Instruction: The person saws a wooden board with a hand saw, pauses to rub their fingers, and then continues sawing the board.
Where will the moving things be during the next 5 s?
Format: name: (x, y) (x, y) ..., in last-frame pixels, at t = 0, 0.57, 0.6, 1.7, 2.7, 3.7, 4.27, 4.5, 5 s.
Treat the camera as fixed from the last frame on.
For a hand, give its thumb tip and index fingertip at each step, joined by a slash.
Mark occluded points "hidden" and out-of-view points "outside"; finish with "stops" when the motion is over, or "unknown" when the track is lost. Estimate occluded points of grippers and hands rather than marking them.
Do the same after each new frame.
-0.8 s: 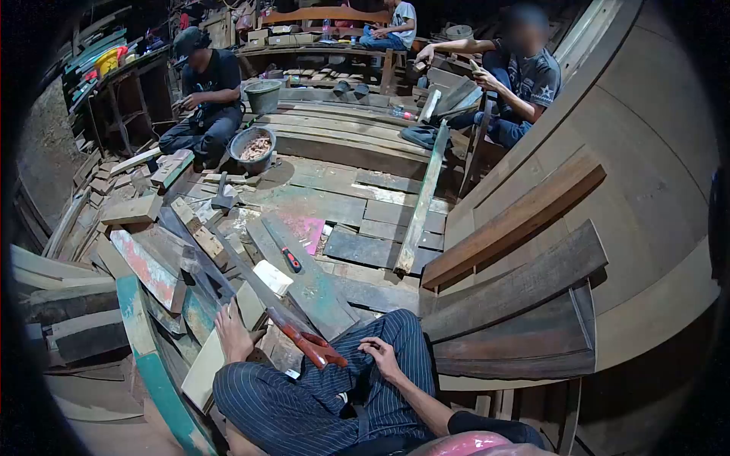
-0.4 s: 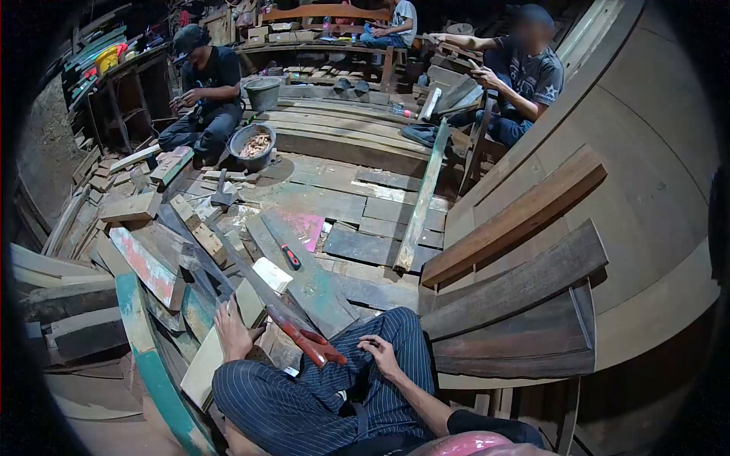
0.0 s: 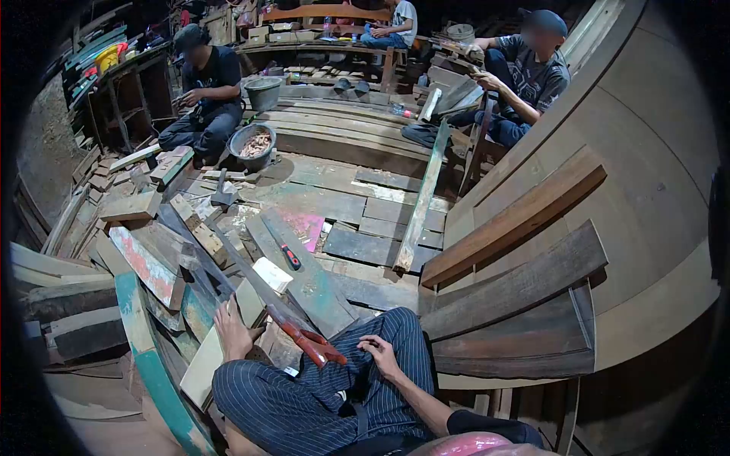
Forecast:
hand saw with red-brown handle: (277, 309) (277, 309) (277, 309) (272, 309) (297, 322) (309, 337) (295, 332) (288, 310) (288, 324)
right hand: (363, 344)/(359, 340) (363, 344)/(359, 340) (363, 344)/(359, 340) (309, 367)/(299, 342) (325, 380)/(330, 363) (341, 398)/(342, 377) (330, 396)/(327, 373) (314, 372)/(316, 352) (316, 387)/(315, 365)

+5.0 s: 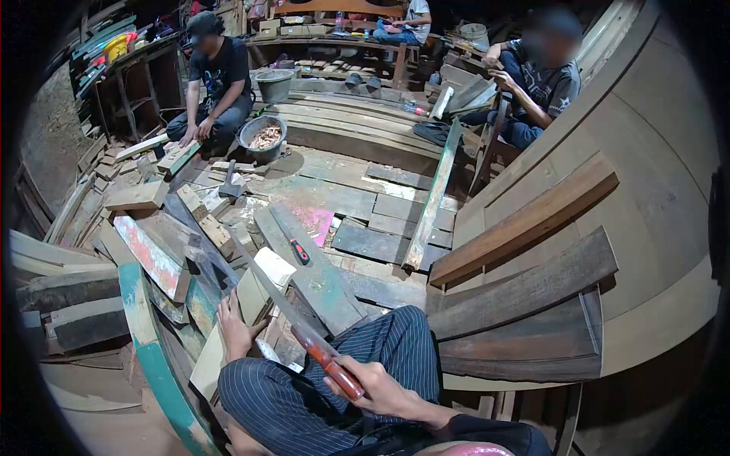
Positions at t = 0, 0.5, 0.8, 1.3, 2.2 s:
hand saw with red-brown handle: (297, 320) (315, 334) (311, 328) (302, 329) (304, 310)
right hand: (327, 386)/(327, 365) (349, 401)/(352, 380) (346, 390)/(347, 369) (338, 400)/(336, 376) (332, 364)/(334, 346)

